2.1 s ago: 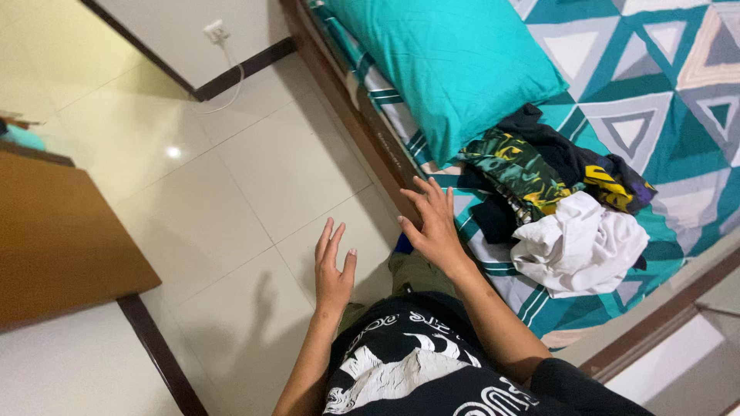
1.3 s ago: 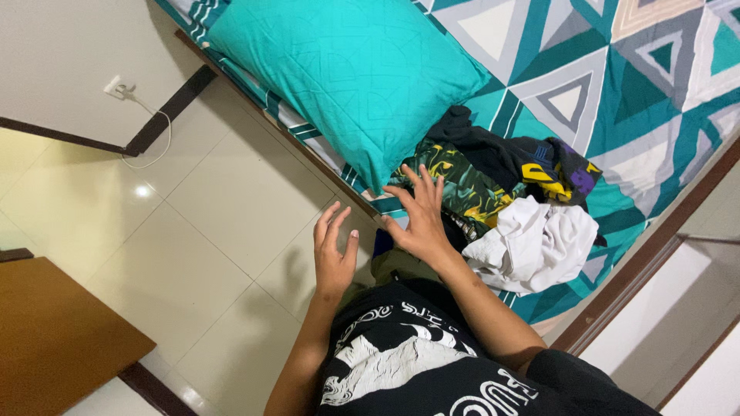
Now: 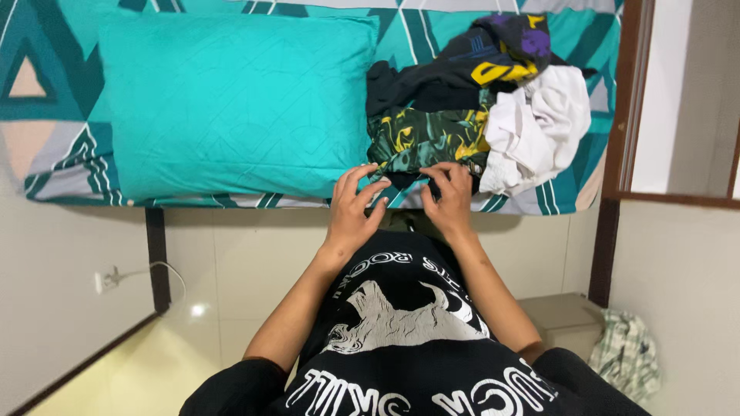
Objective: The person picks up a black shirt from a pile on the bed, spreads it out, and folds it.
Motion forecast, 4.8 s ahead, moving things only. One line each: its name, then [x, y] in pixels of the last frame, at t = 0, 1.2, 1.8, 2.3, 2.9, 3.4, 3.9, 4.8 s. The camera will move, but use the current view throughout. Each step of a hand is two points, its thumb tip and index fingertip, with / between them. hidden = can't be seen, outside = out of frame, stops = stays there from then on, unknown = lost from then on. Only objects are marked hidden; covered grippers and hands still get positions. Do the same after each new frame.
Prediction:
black t-shirt with white print: [405, 180] [428, 192] [452, 168] [477, 103] [457, 85] [433, 109] [355, 155] [278, 263]
left hand: [385, 199]/[387, 182] [398, 206]/[401, 187] [424, 196]/[436, 172] [420, 109]/[442, 81] [420, 105]/[407, 91] [438, 136]/[423, 119] [259, 140]/[248, 134] [144, 275]/[153, 270]
right hand: [424, 188]/[423, 172] [449, 185]/[463, 184] [469, 168]/[468, 164] [523, 80]/[519, 80] [445, 150]/[454, 128] [432, 141]/[481, 105] [438, 147]/[438, 134] [349, 231]/[333, 214]

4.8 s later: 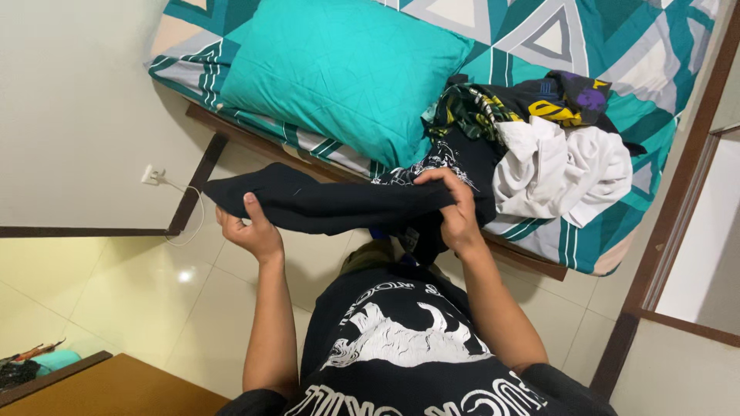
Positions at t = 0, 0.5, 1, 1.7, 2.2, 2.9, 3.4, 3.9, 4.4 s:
black t-shirt with white print: [370, 203] [389, 232] [374, 245] [303, 241] [346, 234] [352, 190] [334, 182] [335, 178] [336, 184]
left hand: [251, 194]/[255, 196] [369, 254]/[370, 239] [359, 250]/[351, 237] [283, 217]/[281, 226] [339, 236]/[319, 210] [290, 191]/[297, 177] [209, 137]/[228, 117] [207, 136]/[214, 125] [229, 165]/[238, 135]
right hand: [434, 195]/[421, 183] [406, 234]/[377, 218] [385, 265]/[357, 201] [348, 242]/[350, 231] [342, 210]/[345, 203] [413, 171]/[420, 159] [406, 177]/[408, 143] [417, 169]/[417, 154] [444, 147]/[454, 115]

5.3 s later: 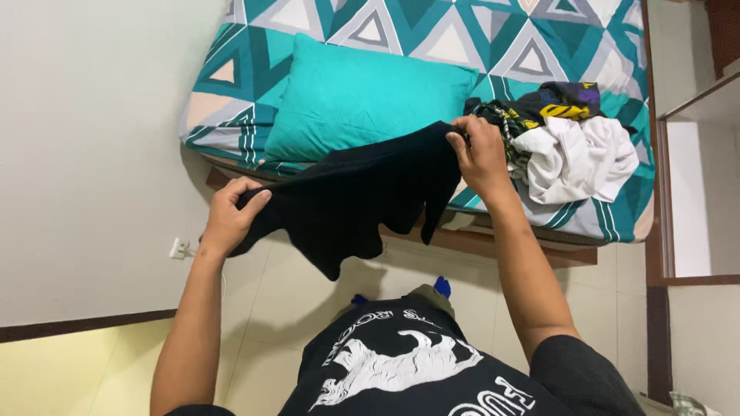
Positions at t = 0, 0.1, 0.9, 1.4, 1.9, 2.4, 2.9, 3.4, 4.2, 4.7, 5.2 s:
black t-shirt with white print: [358, 194] [366, 192] [372, 183] [373, 167] [313, 196] [304, 193] [311, 192] [324, 209] [325, 213] [341, 214] [376, 155]
left hand: [269, 196]/[264, 198] [274, 203]/[267, 201] [284, 168]/[277, 164] [261, 169]/[255, 163] [313, 137]/[315, 130] [281, 138]/[275, 111] [241, 152]/[236, 125] [206, 208]/[194, 188] [171, 231]/[174, 209] [110, 253]/[129, 229] [108, 83]/[128, 69]
right hand: [448, 134]/[455, 127] [455, 135]/[460, 127] [469, 127]/[475, 119] [463, 104]/[467, 95] [375, 200]/[368, 188] [360, 229]/[358, 210] [420, 205]/[417, 196] [450, 164]/[451, 155] [485, 155]/[491, 153] [550, 172]/[548, 164] [610, 93]/[609, 90]

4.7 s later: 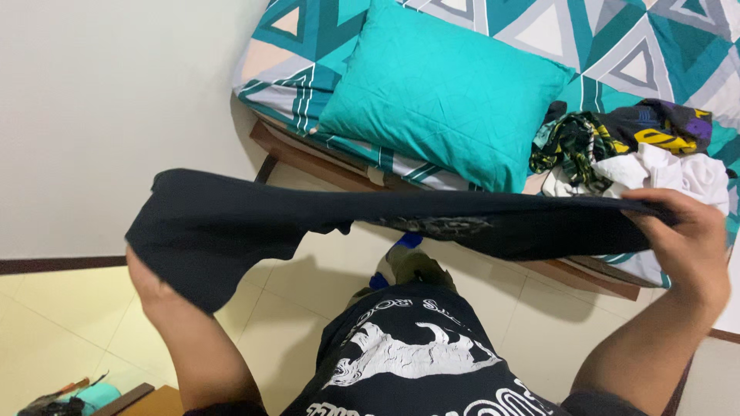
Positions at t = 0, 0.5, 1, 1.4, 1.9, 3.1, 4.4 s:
black t-shirt with white print: [387, 217] [437, 157] outside [453, 92] [440, 112] [432, 132] [422, 160]
left hand: [146, 213]/[167, 190] [162, 28]/[185, 13] unknown
right hand: [629, 215]/[629, 205] [729, 134]/[728, 131] outside [553, 185]/[554, 183] [528, 192]/[525, 195] [533, 215]/[533, 221] [539, 235]/[532, 230]

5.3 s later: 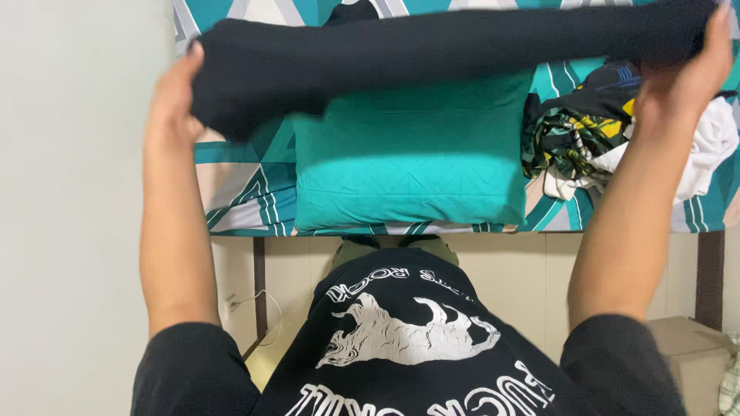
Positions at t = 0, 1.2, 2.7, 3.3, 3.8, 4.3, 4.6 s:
black t-shirt with white print: [428, 52] [414, 143] [402, 160] [402, 159] [402, 163] [411, 161] [411, 151]
left hand: [195, 55]/[217, 59] [291, 227]/[288, 230] [340, 195]/[318, 172] [290, 226]/[287, 231] [311, 263]/[307, 256] [319, 286]/[309, 265] [303, 258]/[305, 267]
right hand: [711, 29]/[692, 16] [572, 199]/[562, 192] [487, 173]/[499, 152] [516, 188]/[528, 190] [519, 227]/[528, 232] [562, 207]/[550, 209] [536, 221]/[513, 233]

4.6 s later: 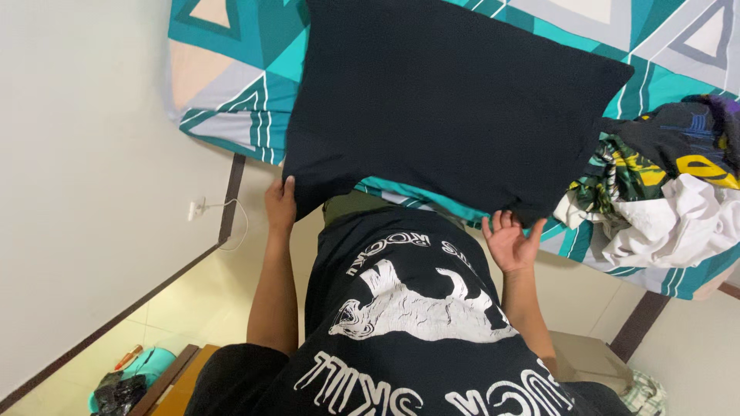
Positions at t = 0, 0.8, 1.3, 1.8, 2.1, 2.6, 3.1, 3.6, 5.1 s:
black t-shirt with white print: [445, 98] [448, 103] [440, 99] [439, 102] [443, 101] [438, 99] [437, 98] [442, 103] [436, 110]
left hand: [291, 178]/[290, 188] [302, 171]/[307, 167] [293, 136]/[294, 136] [286, 124]/[285, 122] [286, 123]/[291, 122] [278, 126]/[284, 122] [291, 149]/[296, 152] [300, 172]/[309, 171] [326, 165]/[330, 154]
right hand: [544, 218]/[517, 222] [354, 189]/[353, 188] [359, 202]/[354, 209] [372, 167]/[371, 185] [377, 168]/[379, 188] [353, 186]/[361, 179] [357, 197]/[353, 200] [359, 177]/[364, 185] [328, 195]/[327, 175]

